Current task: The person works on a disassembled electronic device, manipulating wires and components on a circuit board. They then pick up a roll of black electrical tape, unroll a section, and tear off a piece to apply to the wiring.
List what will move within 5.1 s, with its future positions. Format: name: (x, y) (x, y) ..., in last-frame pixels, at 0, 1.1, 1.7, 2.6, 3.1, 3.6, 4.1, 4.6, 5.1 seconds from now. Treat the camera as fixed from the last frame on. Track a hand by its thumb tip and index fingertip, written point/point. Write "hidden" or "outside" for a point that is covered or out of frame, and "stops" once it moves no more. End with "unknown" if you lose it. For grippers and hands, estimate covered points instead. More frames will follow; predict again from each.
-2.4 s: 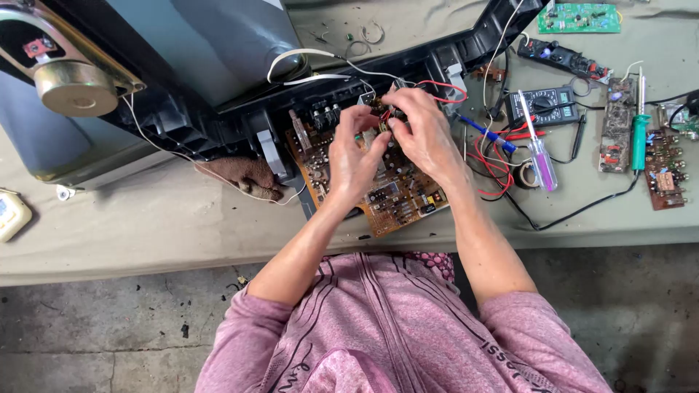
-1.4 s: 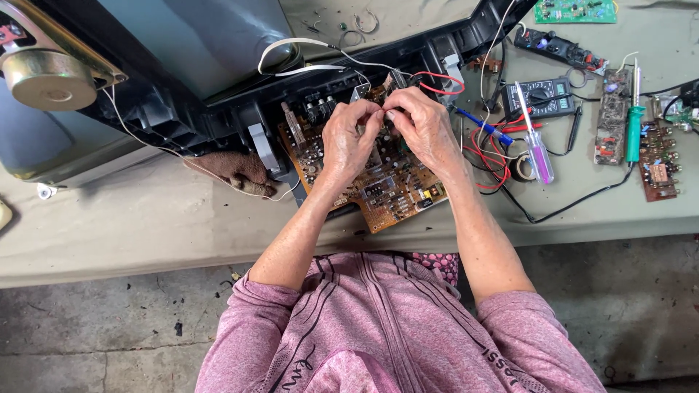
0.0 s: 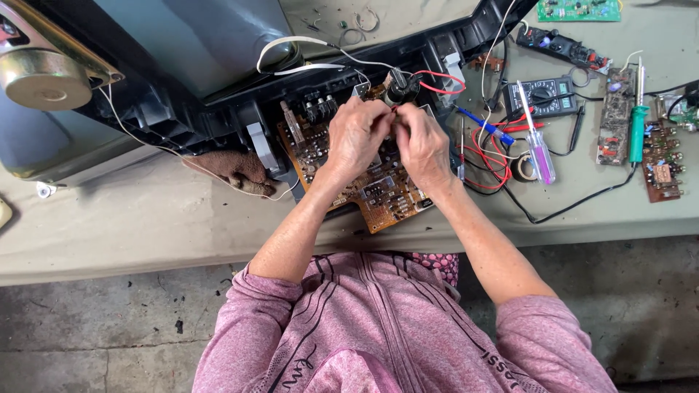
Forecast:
right hand: (398, 122)/(398, 112) (392, 110)/(384, 108) (389, 105)/(384, 104) (394, 110)/(389, 107) (393, 107)/(389, 108) (394, 107)/(389, 108) (392, 108)/(389, 106) (454, 125)/(448, 115) (542, 163)/(563, 155)

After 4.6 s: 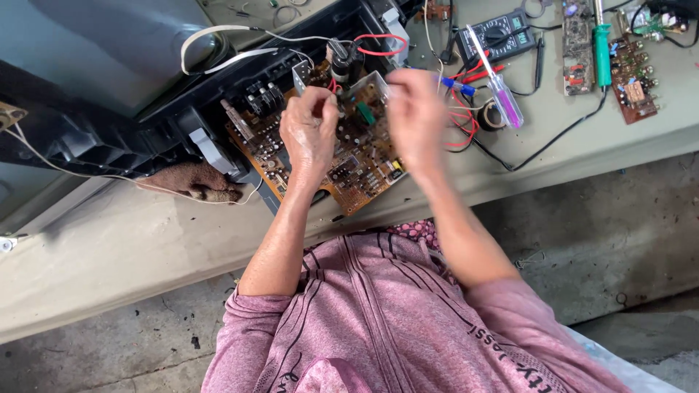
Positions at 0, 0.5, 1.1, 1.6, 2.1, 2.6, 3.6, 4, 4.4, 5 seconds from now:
purple-handled screwdriver: (497, 85) (496, 86) (532, 77) (526, 84) stops
thin red and yellow wires: (333, 87) (331, 90) (327, 90) (319, 97) (322, 96) (319, 95) stops
left hand: (323, 102)/(335, 107) (326, 104)/(331, 109) (323, 104)/(329, 111) (318, 108)/(325, 108) (319, 105)/(318, 103) (317, 104)/(320, 107) (314, 102)/(319, 110) (317, 106)/(322, 107) (320, 108)/(323, 107) (315, 107)/(317, 106)
right hand: (398, 90)/(390, 81) (505, 109)/(523, 96) (525, 77)/(547, 66) (323, 94)/(321, 91) (329, 97)/(328, 94) (327, 87)/(324, 93) (331, 93)/(330, 88) (330, 96)/(329, 100) (330, 91)/(328, 95) (328, 87)/(323, 93)

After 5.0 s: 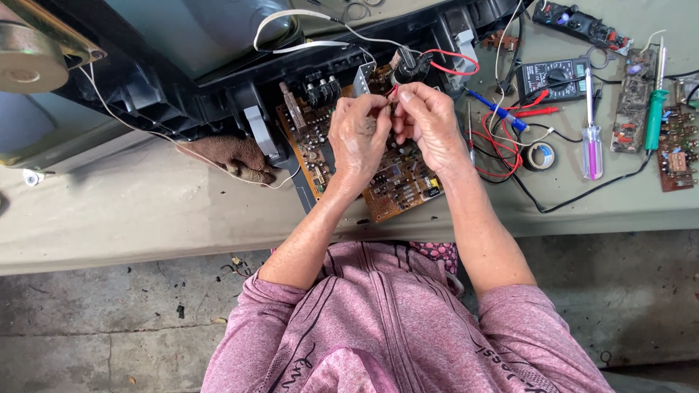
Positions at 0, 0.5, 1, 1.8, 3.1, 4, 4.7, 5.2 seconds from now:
black electrical tape roll: (540, 156) (540, 156) (540, 156) (540, 156) (540, 156) (545, 154) (482, 128) (450, 135)
left hand: (381, 110)/(385, 109) (385, 108)/(385, 108) (389, 111)/(391, 108) (396, 110)/(400, 112) (391, 103)/(396, 104) (400, 104)/(395, 109) (388, 104)/(378, 78) (438, 142)/(441, 119)
right hand: (399, 93)/(391, 98) (395, 93)/(393, 98) (400, 91)/(398, 97) (404, 100)/(403, 107) (395, 97)/(393, 105) (532, 172)/(540, 163) (484, 154)/(481, 138) (471, 159)/(461, 128)

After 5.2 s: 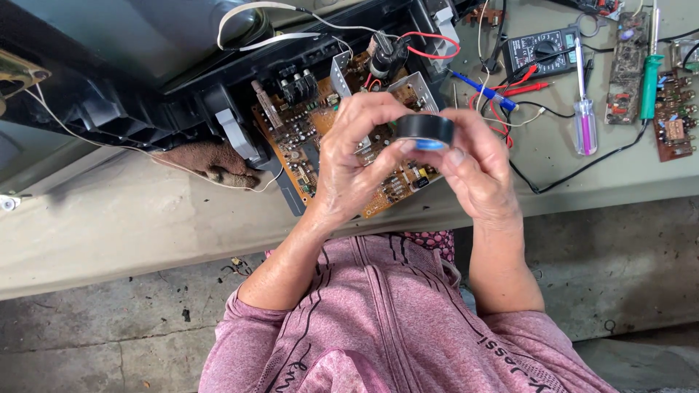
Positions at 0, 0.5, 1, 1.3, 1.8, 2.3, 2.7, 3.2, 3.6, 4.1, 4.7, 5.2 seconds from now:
black electrical tape roll: (425, 132) (421, 121) (395, 114) (378, 115) (395, 127) (366, 128) (366, 142) (370, 143) (364, 154) (347, 133) (351, 139) (347, 143)
left hand: (412, 140)/(414, 115) (414, 150)/(406, 116) (385, 132)/(392, 127) (355, 102)/(378, 103) (391, 130)/(390, 94) (375, 113)/(380, 103) (377, 118)/(383, 93) (372, 122)/(374, 94) (383, 132)/(388, 103) (363, 122)/(373, 116) (358, 125)/(375, 113) (362, 136)/(378, 112)
right hand: (451, 154)/(439, 120) (434, 135)/(426, 112) (421, 137)/(393, 124) (404, 147)/(415, 117) (411, 140)/(403, 134) (417, 136)/(406, 126) (381, 167)/(392, 124) (370, 168)/(395, 132) (356, 180)/(385, 129) (358, 160)/(370, 132) (362, 166)/(370, 151) (352, 172)/(361, 149)

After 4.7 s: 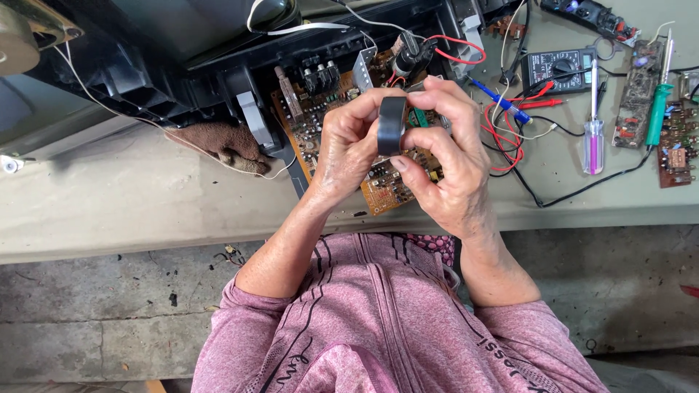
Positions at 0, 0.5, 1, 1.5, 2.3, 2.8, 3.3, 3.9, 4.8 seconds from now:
black electrical tape roll: (392, 126) (389, 129) (407, 122) (396, 108) (401, 118) (408, 95) (412, 101) (380, 132) (380, 139)
left hand: (394, 115)/(408, 106) (397, 126)/(411, 106) (389, 120)/(410, 118) (395, 133)/(396, 116) (373, 114)/(386, 127) (380, 117)/(390, 109) (353, 112)/(350, 126) (363, 138)/(362, 101) (362, 158)/(363, 115)
right hand: (397, 155)/(402, 142) (386, 160)/(395, 139) (421, 147)/(414, 132) (409, 138)/(408, 128) (418, 113)/(396, 94) (420, 103)/(394, 105) (418, 108)/(417, 89) (384, 157)/(409, 130) (388, 149)/(389, 120)

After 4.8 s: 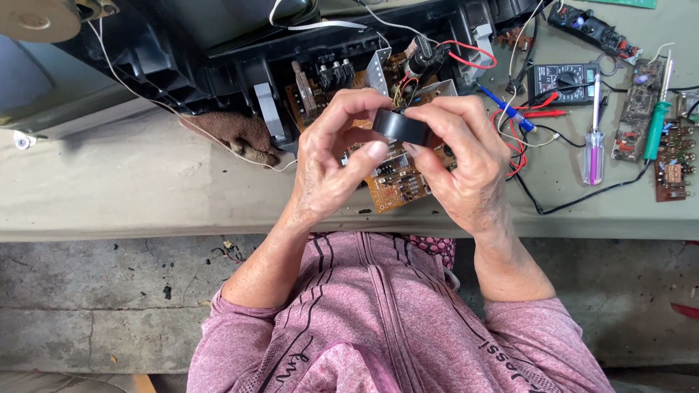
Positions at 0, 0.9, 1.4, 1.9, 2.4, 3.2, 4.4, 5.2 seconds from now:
black electrical tape roll: (401, 127) (404, 119) (421, 110) (415, 112) (426, 114) (425, 114) (427, 107) (418, 111)
left hand: (384, 143)/(386, 104) (386, 123)/(409, 122) (391, 116)/(405, 123) (408, 148)/(407, 132) (415, 157)/(422, 133) (406, 131)/(423, 126) (408, 138)/(423, 121) (409, 143)/(416, 125)
right hand: (408, 136)/(411, 109) (409, 146)/(424, 120) (431, 126)/(425, 75) (442, 109)/(419, 80) (441, 102)/(428, 100) (465, 99)/(463, 66) (456, 106)/(432, 75) (441, 100)/(451, 125)

